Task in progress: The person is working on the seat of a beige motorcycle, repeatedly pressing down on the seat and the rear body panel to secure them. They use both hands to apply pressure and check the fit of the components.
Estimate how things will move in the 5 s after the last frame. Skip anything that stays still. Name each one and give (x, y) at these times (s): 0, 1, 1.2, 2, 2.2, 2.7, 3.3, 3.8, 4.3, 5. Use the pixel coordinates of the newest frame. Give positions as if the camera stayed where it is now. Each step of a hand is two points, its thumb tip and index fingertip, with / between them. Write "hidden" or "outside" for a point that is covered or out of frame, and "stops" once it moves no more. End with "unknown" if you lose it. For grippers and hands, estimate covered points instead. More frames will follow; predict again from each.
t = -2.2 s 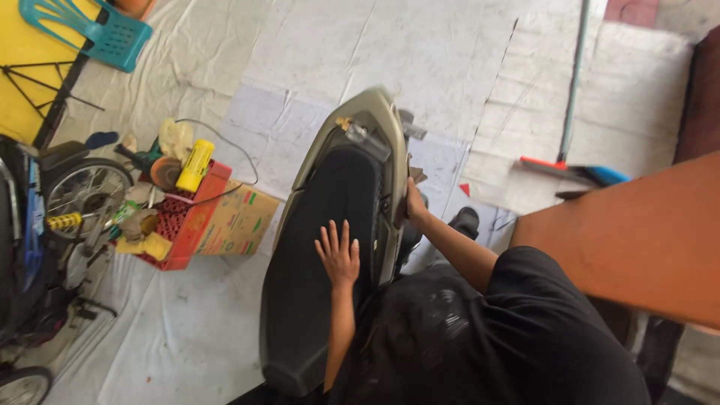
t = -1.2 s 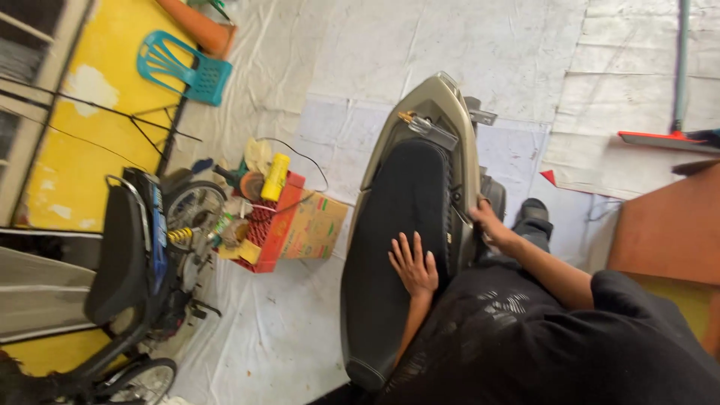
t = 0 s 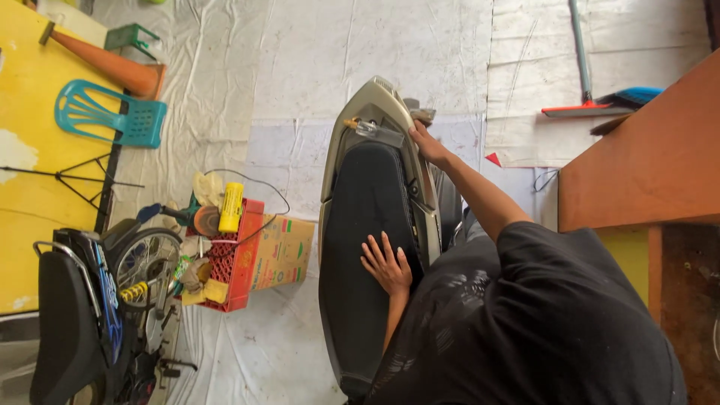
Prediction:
small brown wiping cloth: (423, 116) (432, 154) (435, 180) (440, 185) (424, 127) (443, 175) (429, 117) (436, 102) (448, 104) (452, 79)
left hand: (401, 250)/(384, 233) (398, 247)/(381, 230) (397, 248)/(380, 231) (403, 256)/(386, 238) (404, 252)/(386, 234) (401, 250)/(384, 231) (408, 245)/(391, 227) (418, 235)/(400, 218) (417, 223)/(399, 208) (421, 220)/(400, 225)
right hand: (404, 129)/(409, 121) (426, 171)/(433, 163) (424, 182)/(427, 174) (424, 192)/(440, 179) (407, 139)/(420, 124) (425, 189)/(434, 174) (416, 139)/(428, 121) (419, 112)/(428, 99) (434, 131)/(427, 112) (450, 108)/(437, 95)

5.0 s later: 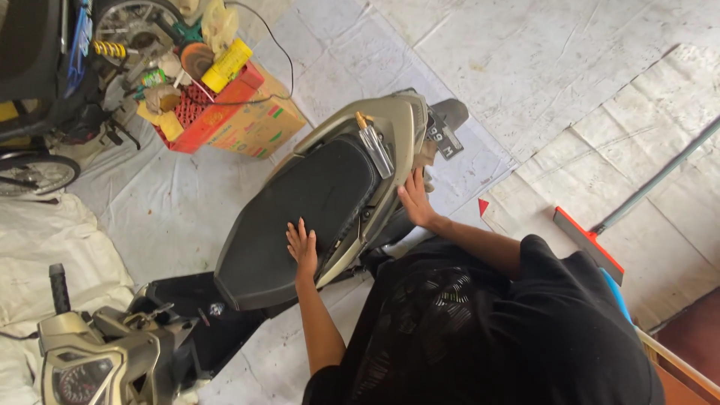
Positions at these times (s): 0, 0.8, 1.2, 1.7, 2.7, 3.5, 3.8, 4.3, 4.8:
small brown wiping cloth: (424, 161) (433, 181) (440, 156) (399, 222) (424, 172) (417, 180) (406, 192) (408, 191) (412, 155)
left hand: (313, 229)/(300, 217) (317, 231)/(303, 220) (325, 231)/(306, 214) (331, 232)/(312, 206) (327, 227)/(307, 203) stops
right hand: (398, 182)/(407, 158) (410, 203)/(414, 179) (425, 175)/(436, 156) (414, 203)/(423, 183) (400, 190)/(416, 168) (389, 193)/(409, 178) (378, 188)/(414, 176) (370, 215)/(392, 195) (388, 165)/(411, 144)

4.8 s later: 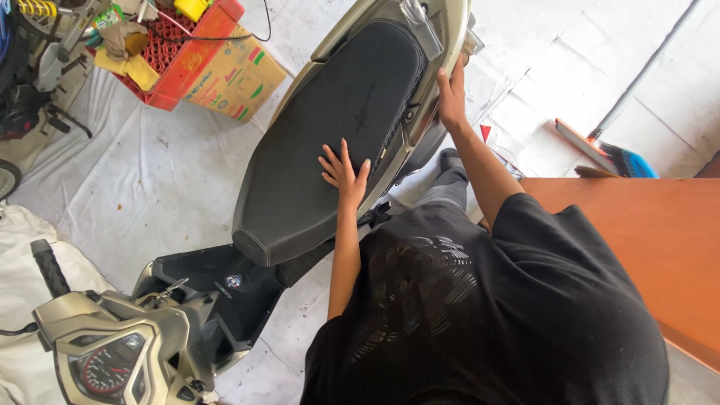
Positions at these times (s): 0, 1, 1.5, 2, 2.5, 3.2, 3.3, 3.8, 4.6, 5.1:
small brown wiping cloth: (462, 58) (409, 144) (403, 155) (397, 169) (384, 174) (392, 157) (404, 138) (407, 141) (420, 133) (411, 134)
left hand: (370, 162)/(344, 141) (369, 174)/(345, 141) (365, 181)/(341, 147) (359, 185)/(342, 153) (384, 168)/(354, 139) (398, 149)/(370, 141) (402, 151)/(368, 152) (422, 163)/(420, 164) (406, 132)/(400, 127) (406, 148)/(403, 143)
right hand: (439, 72)/(456, 50) (401, 145)/(415, 132) (381, 194)/(386, 163) (404, 168)/(389, 156) (392, 201)/(386, 187) (415, 176)/(404, 164) (424, 158)/(405, 148) (427, 159)/(399, 152) (416, 156)/(399, 149) (445, 151)/(420, 142)

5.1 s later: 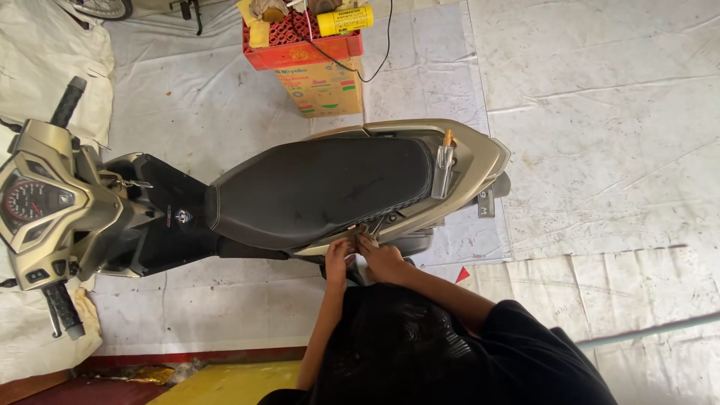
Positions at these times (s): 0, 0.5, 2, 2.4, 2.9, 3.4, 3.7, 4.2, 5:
small brown wiping cloth: (358, 236) (291, 252) (337, 246) (372, 243) (375, 239) (391, 239) (346, 232) (395, 232) (389, 236)
left hand: (344, 242)/(347, 237) (286, 250)/(293, 247) (328, 260)/(324, 243) (402, 245)/(388, 236) (377, 239)/(364, 229) (384, 233)/(370, 219) (377, 240)/(361, 219) (394, 235)/(385, 211) (389, 239)/(373, 220)
right hand: (368, 269)/(360, 247) (310, 269)/(302, 252) (433, 209)/(446, 198) (474, 153)/(491, 126) (485, 160)/(500, 130) (482, 165)/(493, 137) (481, 162)/(489, 136) (483, 166)/(492, 139) (483, 165)/(482, 145)

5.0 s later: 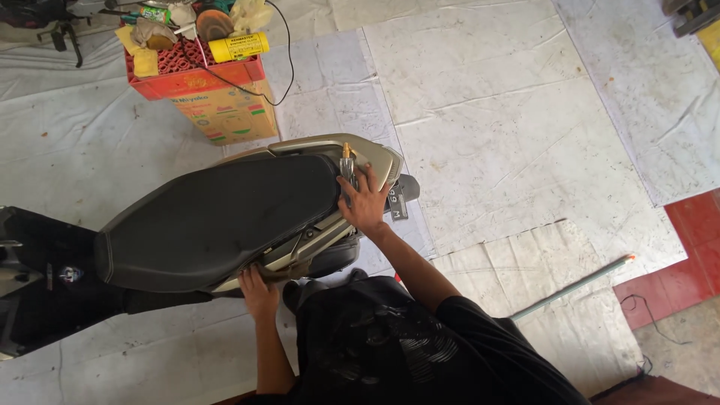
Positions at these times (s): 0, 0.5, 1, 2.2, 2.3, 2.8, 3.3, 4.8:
small brown wiping cloth: (273, 273) (267, 278) (249, 285) (277, 275) (276, 279) (286, 270) (243, 274) (222, 280)
left hand: (274, 277)/(254, 260) (299, 271)/(288, 249) (286, 276)/(269, 258) (268, 286)/(254, 261) (266, 284)/(250, 261) (284, 279)/(272, 256) (283, 266)/(264, 244) (272, 273)/(252, 251)
right hand: (342, 195)/(337, 176) (340, 197)/(334, 180) (340, 198)/(335, 180) (339, 197)/(336, 175) (339, 198)/(336, 175) (338, 198)/(333, 175) (331, 200)/(333, 169) (328, 215)/(334, 164)

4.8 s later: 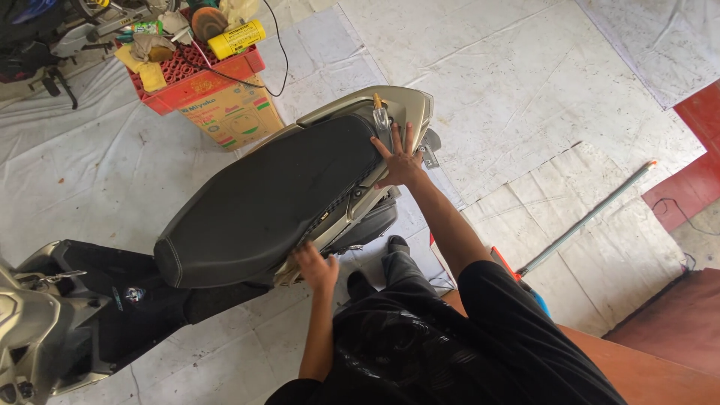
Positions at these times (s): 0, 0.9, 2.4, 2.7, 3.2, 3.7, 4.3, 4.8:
small brown wiping cloth: (289, 271) (320, 253) (303, 256) (306, 261) (316, 249) (305, 252) (312, 245) (332, 236)
left hand: (333, 255)/(310, 238) (354, 239)/(340, 217) (347, 243)/(334, 222) (302, 258)/(288, 246) (349, 234)/(338, 219) (344, 246)/(325, 222) (334, 249)/(312, 234) (351, 244)/(333, 224)

